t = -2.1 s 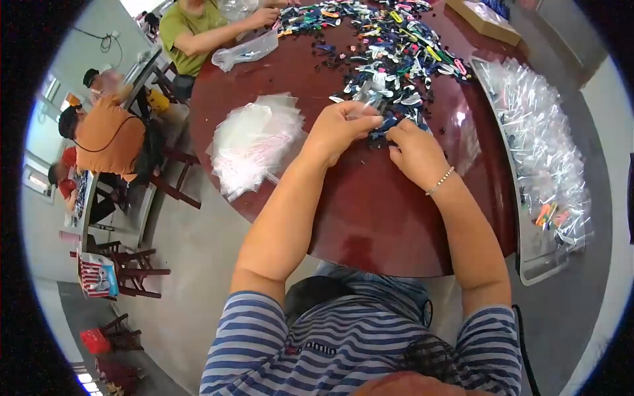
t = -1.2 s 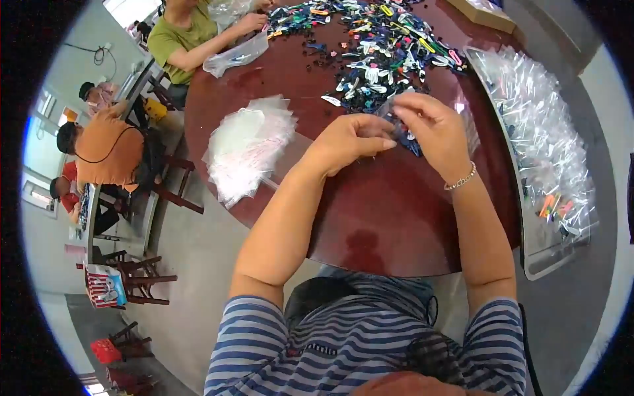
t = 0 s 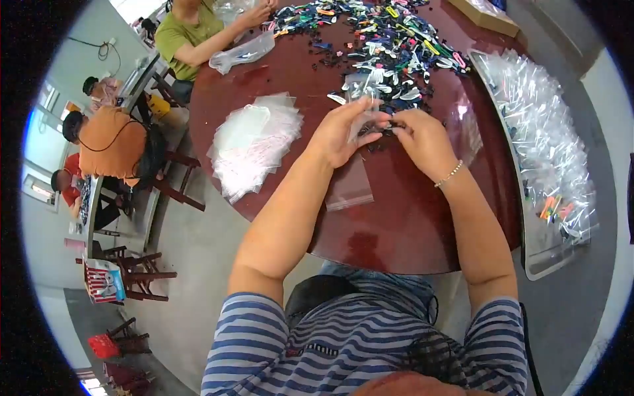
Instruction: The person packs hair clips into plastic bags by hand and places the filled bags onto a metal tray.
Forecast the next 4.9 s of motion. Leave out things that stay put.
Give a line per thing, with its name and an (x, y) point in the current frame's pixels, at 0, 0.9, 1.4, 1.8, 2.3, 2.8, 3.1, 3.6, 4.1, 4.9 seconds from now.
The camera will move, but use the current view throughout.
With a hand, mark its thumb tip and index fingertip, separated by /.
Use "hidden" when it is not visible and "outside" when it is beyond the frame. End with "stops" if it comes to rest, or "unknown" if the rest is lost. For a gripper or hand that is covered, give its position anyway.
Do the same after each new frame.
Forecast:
clear plastic bag: (363, 105) (370, 108) (372, 106) (374, 108) (376, 108) (378, 110) (384, 108) (389, 113) (405, 94) (574, 226)
white hair clips: hidden hidden hidden (425, 129) (421, 114) (423, 117) (417, 92) (376, 140) (405, 115) (564, 228)
left hand: (364, 97)/(378, 104) (375, 108)/(385, 110) (373, 107)/(384, 110) (376, 108)/(386, 113) (377, 109)/(387, 114) (380, 112)/(389, 116) (384, 117)/(392, 117) (389, 126)/(399, 120) (388, 124)/(396, 118) (389, 120)/(396, 117)
right hand: (399, 131)/(398, 122) (417, 133)/(423, 132) (413, 139)/(422, 128) (424, 138)/(434, 127) (432, 125)/(434, 123) (426, 113)/(427, 111) (427, 94)/(426, 91) (414, 104)/(415, 89) (426, 101)/(428, 102) (583, 223)/(584, 223)

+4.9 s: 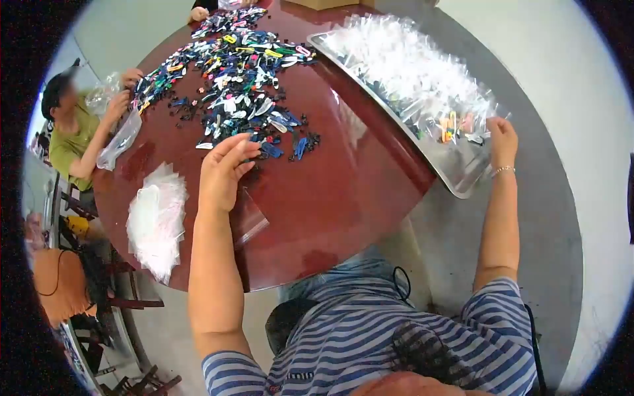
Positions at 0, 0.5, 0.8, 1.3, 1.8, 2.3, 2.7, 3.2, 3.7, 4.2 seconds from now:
clear plastic bag: (482, 129) (481, 158) stops
clear plastic bag: (248, 216) (248, 216) (241, 218) (237, 151) (236, 128) (239, 135) (251, 131) (258, 129) (251, 136) (251, 133)
left hand: (242, 143)/(250, 136) (223, 139)/(232, 131) (212, 138)/(217, 134) (211, 134)/(224, 130) (225, 141)/(232, 146) (234, 147)/(239, 150) (239, 149)/(242, 152) (243, 151)/(244, 155) (245, 152)/(247, 153) (229, 146)/(228, 132)
right hand: (490, 121)/(490, 120) (400, 136)/(400, 118) (266, 240)/(246, 220) (230, 142)/(223, 139) (254, 111)/(250, 107) (243, 127)/(236, 114) (246, 143)/(240, 130) (248, 132)/(251, 127) (247, 134)/(243, 130) (249, 126)/(247, 134)

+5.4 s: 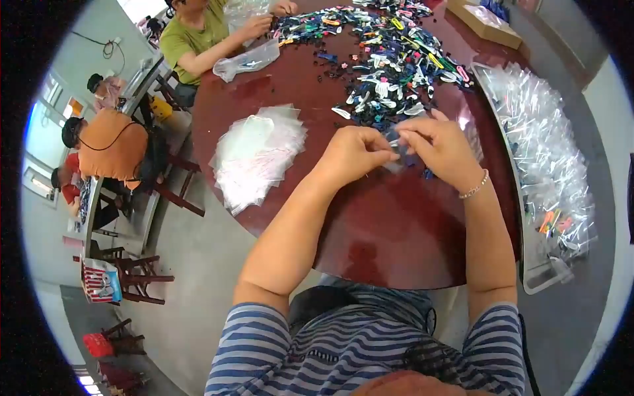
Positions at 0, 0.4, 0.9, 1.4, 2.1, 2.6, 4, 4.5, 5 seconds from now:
clear plastic bag: (394, 145) (397, 138) (401, 138) (396, 132) (390, 125) (392, 127) (395, 132) (384, 122) (386, 122)
left hand: (389, 161)/(387, 154) (395, 172)/(402, 156) (397, 174)/(407, 154) (398, 167)/(406, 152) (393, 152)/(393, 138) (394, 155)/(395, 140) (398, 162)/(403, 148) (391, 145)/(393, 136) (391, 145)/(393, 138)
right hand: (408, 135)/(403, 133) (394, 158)/(393, 155) (386, 167)/(385, 160) (395, 149)/(392, 140) (449, 153)/(446, 134) (444, 155)/(439, 147) (409, 135)/(407, 124) (436, 154)/(436, 150) (421, 149)/(421, 141)

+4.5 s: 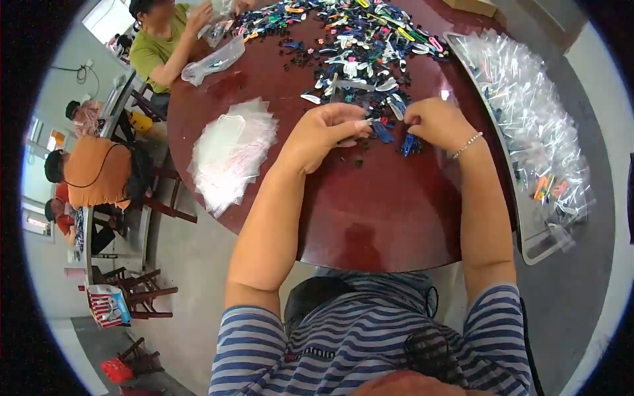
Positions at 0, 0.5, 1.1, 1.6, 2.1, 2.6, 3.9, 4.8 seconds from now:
clear plastic bag: (352, 101) (353, 101) (362, 109) (342, 100) (345, 98) (345, 99) (359, 116) (567, 206)
blue hair clips: (382, 132) (382, 132) (382, 132) (382, 132) (382, 132) (376, 133) (353, 143) (556, 207)
left hand: (361, 124)/(363, 115) (362, 124)/(364, 117) (371, 138)/(373, 127) (355, 116)/(357, 111) (357, 118)/(358, 114) (357, 118)/(359, 114) (357, 118)/(377, 115) (415, 194)/(420, 193)
right hand: (413, 128)/(412, 123) (397, 124)/(395, 116) (384, 105)/(381, 90) (388, 135)/(393, 130) (392, 134)/(392, 129) (391, 134)/(391, 129) (373, 108)/(367, 100) (578, 208)/(574, 209)

